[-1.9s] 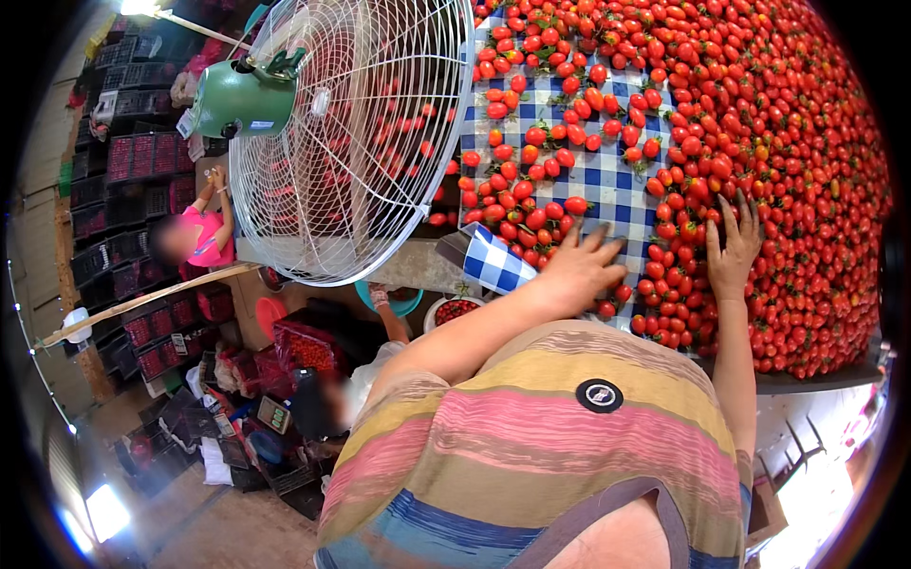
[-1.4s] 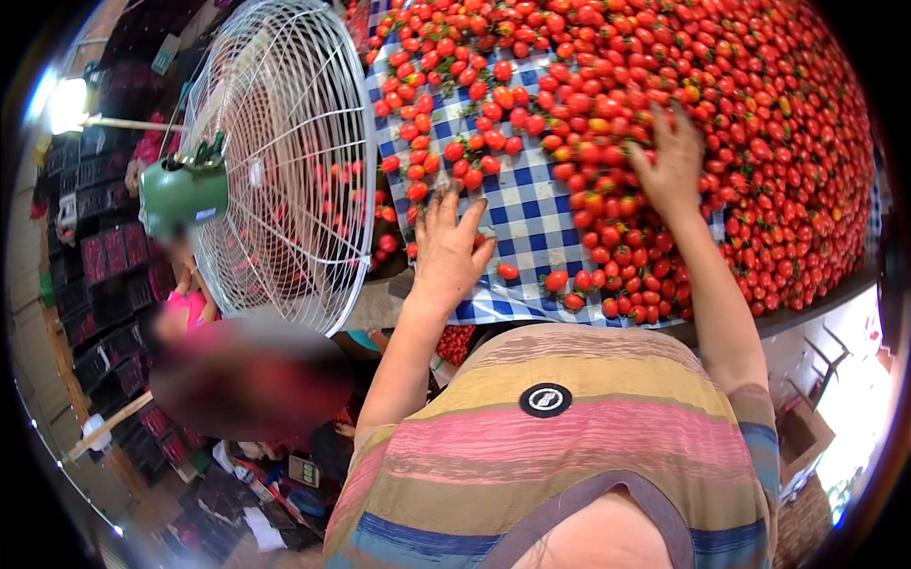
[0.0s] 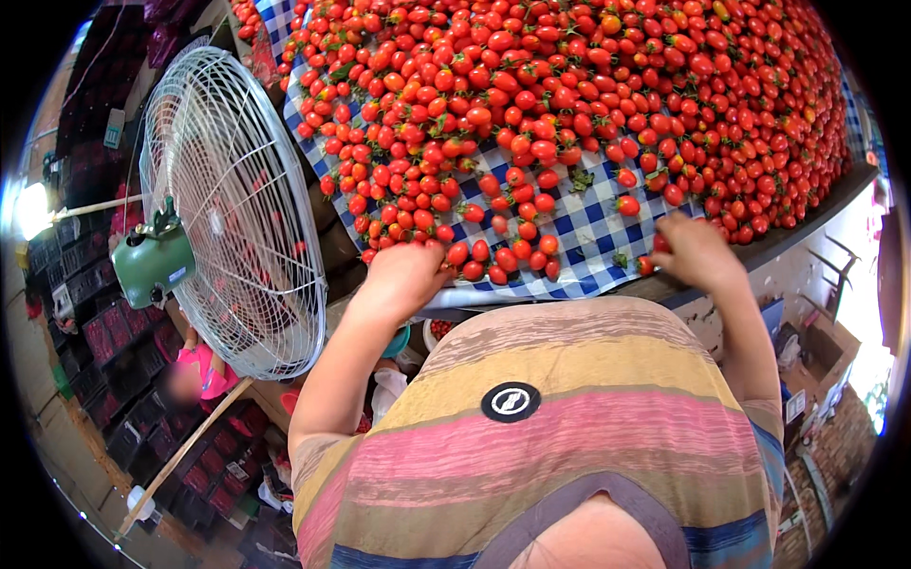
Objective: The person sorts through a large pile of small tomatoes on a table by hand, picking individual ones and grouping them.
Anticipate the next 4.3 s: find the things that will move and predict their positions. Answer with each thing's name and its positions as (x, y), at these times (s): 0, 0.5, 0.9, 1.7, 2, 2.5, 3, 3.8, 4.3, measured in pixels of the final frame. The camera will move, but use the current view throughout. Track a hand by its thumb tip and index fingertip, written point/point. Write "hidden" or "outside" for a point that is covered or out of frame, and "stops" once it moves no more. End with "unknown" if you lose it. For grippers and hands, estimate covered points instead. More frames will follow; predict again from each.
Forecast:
small handful of red tomatoes: hidden hidden hidden (621, 167) (723, 189) hidden hidden hidden hidden
left hand: (443, 279)/(431, 265) (547, 271)/(574, 249) (425, 204)/(420, 172) (534, 231)/(534, 222) (517, 231)/(518, 211) (495, 253)/(506, 235) (553, 268)/(564, 247) (485, 102)/(472, 73) (472, 163)/(452, 119)
right hand: (655, 258)/(667, 238) (646, 195)/(631, 150) (649, 202)/(650, 165) (601, 174)/(600, 149) (735, 189)/(718, 162) (736, 297)/(750, 291) (591, 257)/(586, 238) (669, 183)/(680, 170) (740, 226)/(732, 210)

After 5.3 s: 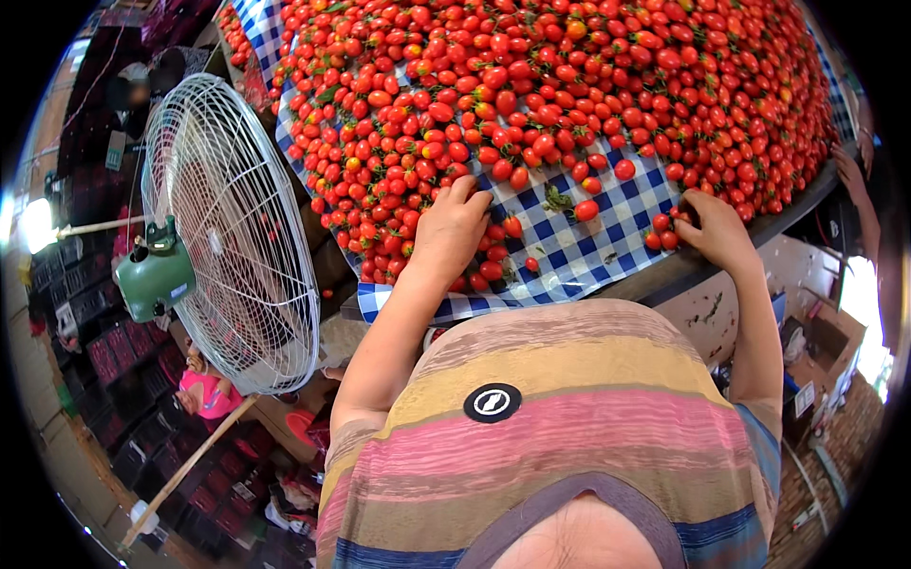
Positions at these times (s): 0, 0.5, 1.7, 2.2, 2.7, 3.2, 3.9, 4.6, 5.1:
handful of red tomatoes: hidden hidden (635, 111) (635, 108) (636, 108) (603, 127) (538, 206) (566, 161) (631, 172)
left hand: (484, 214)/(487, 194) (534, 163)/(534, 146) (421, 258)/(406, 232) (421, 243)/(403, 224) (389, 236)/(378, 222) (419, 171)/(406, 152) (422, 209)/(412, 185) (434, 125)/(429, 110) (510, 180)/(515, 137)
right hand: (681, 223)/(685, 210) (628, 95)/(610, 97) (644, 77)/(615, 71) (644, 77)/(616, 72) (645, 77)/(619, 72) (606, 91)/(578, 99) (534, 169)/(516, 176) (563, 122)/(538, 125) (661, 147)/(622, 132)

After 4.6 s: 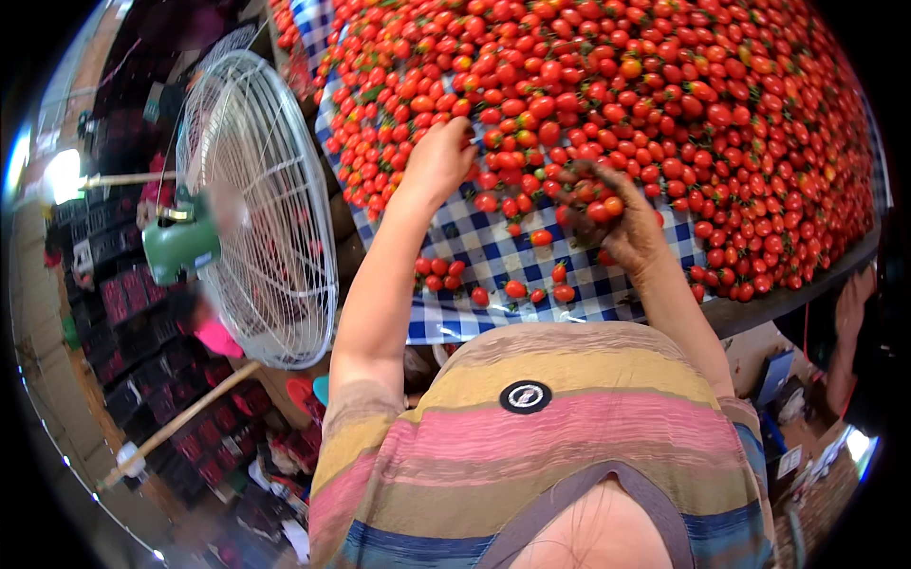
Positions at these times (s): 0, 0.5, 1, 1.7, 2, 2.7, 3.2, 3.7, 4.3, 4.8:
handful of red tomatoes: (596, 205) (657, 229) (708, 363) hidden hidden hidden hidden hidden hidden hidden
left hand: (475, 144)/(472, 127) (540, 210)/(552, 170) (532, 205)/(539, 170) (540, 190)/(543, 171) (599, 233)/(598, 207) (519, 187)/(507, 139) (386, 105)/(351, 95) (519, 273)/(511, 224) (406, 219)/(383, 192) (431, 173)/(420, 152)
right hand: (601, 167)/(576, 164) (692, 209)/(657, 187) (726, 360)/(723, 346) (608, 245)/(592, 232) (636, 228)/(608, 221) (653, 224)/(627, 210) (643, 217)/(620, 207) (635, 212)/(608, 204) (629, 215)/(602, 209) (629, 216)/(601, 209)

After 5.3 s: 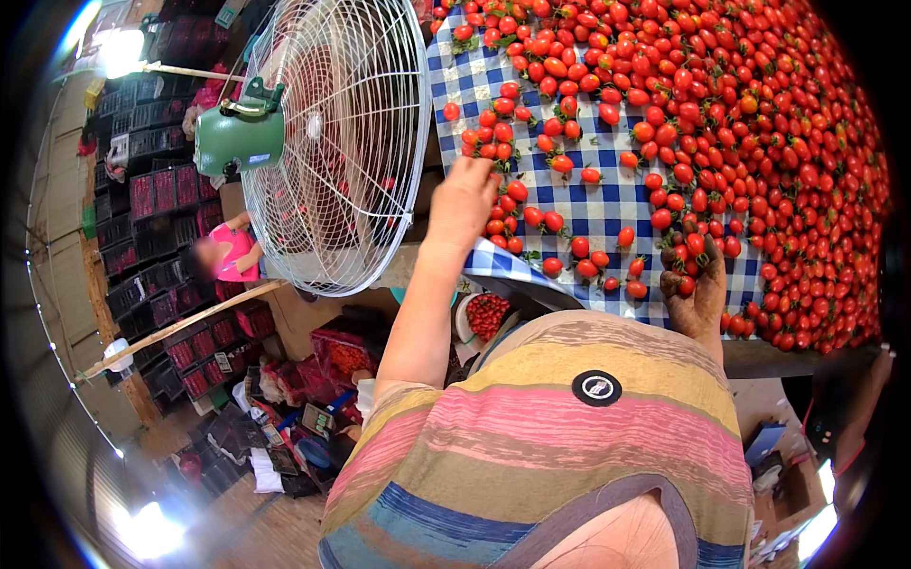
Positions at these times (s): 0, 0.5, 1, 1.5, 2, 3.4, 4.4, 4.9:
left hand: (496, 181)/(491, 162) (583, 145)/(563, 111) (564, 172)/(561, 150) (587, 206)/(592, 186) (673, 224)/(680, 207) (607, 309)/(629, 302) (547, 154)/(540, 121) (552, 196)/(553, 169)
right hand: (710, 239)/(686, 224) (703, 235)/(679, 223) (703, 237)/(680, 226) (703, 236)/(679, 225) (709, 236)/(682, 221) (743, 403)/(755, 407) (733, 318)/(743, 307) (726, 320)/(735, 314)

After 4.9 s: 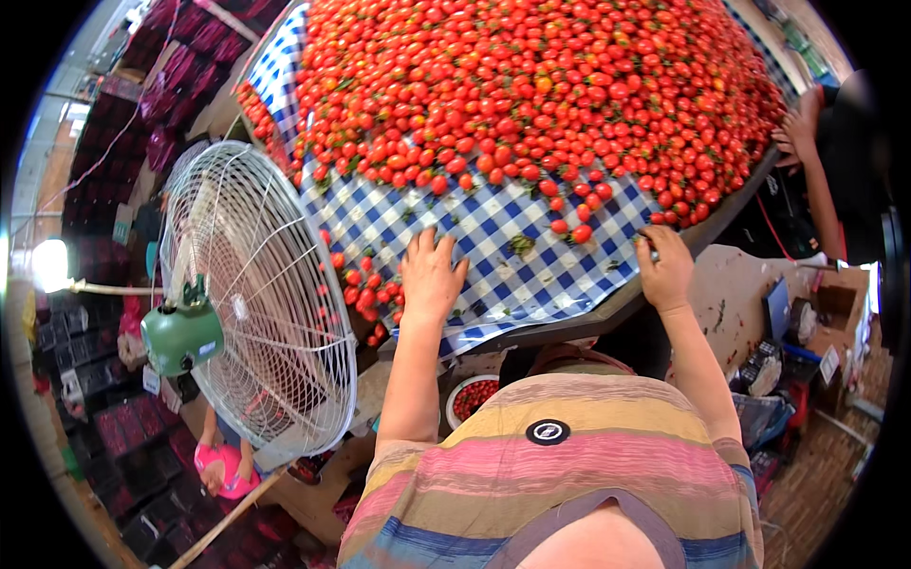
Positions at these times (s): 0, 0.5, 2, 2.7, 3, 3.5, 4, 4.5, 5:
small handful of red tomatoes: hidden hidden hidden hidden hidden hidden hidden (573, 248) (617, 234)
left hand: (452, 260)/(441, 239) (443, 312)/(428, 299) (459, 337)/(453, 337) (462, 329)/(452, 334) (420, 207)/(393, 191) (567, 227)/(552, 190) (462, 226)/(452, 203) (435, 215)/(422, 205) (500, 202)/(485, 169)
right hand: (641, 242)/(644, 232) (753, 112)/(753, 111) (495, 172)/(462, 125) (562, 284)/(524, 271) (571, 207)/(563, 165) (631, 223)/(628, 194) (546, 257)/(537, 244) (578, 214)/(550, 225) (636, 209)/(610, 205)

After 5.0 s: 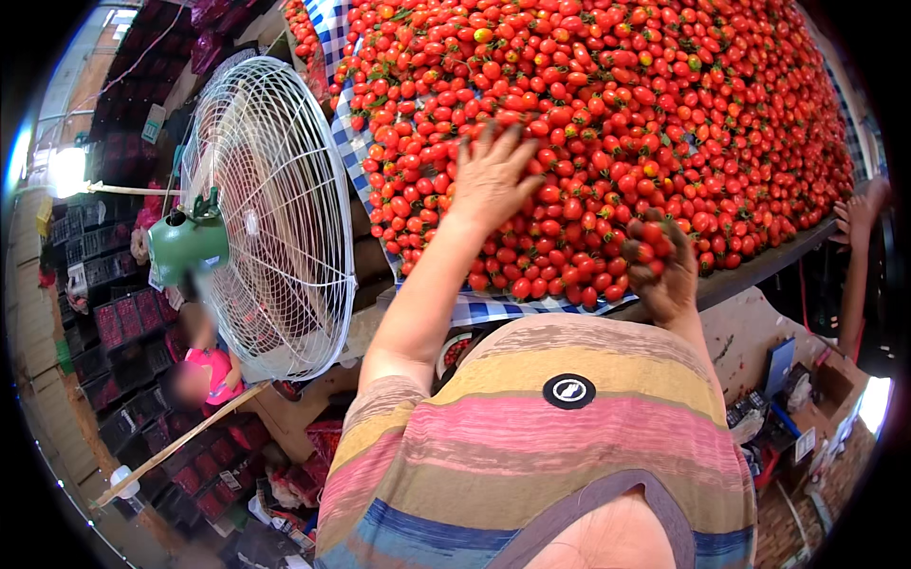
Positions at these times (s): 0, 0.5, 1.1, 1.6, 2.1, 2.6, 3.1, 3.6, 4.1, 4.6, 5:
left hand: (539, 175)/(531, 137) (619, 260)/(635, 219) (527, 233)/(507, 186) (531, 222)/(513, 173) (510, 267)/(518, 225) (573, 306)/(574, 295) (465, 223)/(461, 207) (464, 239)/(460, 229) (490, 194)/(467, 153) (513, 259)/(515, 238) (433, 255)/(427, 236)
right hand: (680, 227)/(654, 213) (743, 316)/(754, 309) (617, 228)/(614, 197) (601, 243)/(595, 209) (600, 242)/(596, 212) (607, 234)/(599, 213) (604, 238)/(598, 215) (602, 240)/(599, 215) (615, 209)/(596, 210) (613, 202)/(593, 202) (618, 201)/(597, 201)

